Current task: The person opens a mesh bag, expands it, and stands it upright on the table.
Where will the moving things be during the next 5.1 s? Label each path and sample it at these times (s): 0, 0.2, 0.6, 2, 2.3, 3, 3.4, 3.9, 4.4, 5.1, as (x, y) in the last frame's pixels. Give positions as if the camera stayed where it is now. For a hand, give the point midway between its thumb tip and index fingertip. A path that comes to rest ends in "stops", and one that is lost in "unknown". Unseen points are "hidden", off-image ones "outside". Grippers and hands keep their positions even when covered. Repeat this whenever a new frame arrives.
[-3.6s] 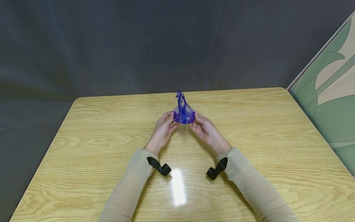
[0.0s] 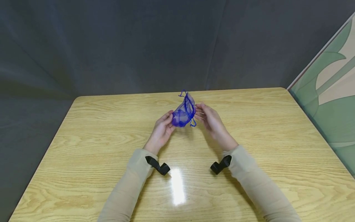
right hand: (202, 106) (202, 103) (201, 104) (204, 103) (204, 101) (194, 115) (195, 111) (195, 113) (196, 114) (198, 111)

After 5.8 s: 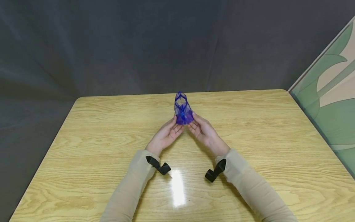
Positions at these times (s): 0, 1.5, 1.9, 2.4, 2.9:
blue mesh drawstring bag: (183, 111) (183, 116) (185, 118) stops
left hand: (182, 115) (180, 120) (180, 121) stops

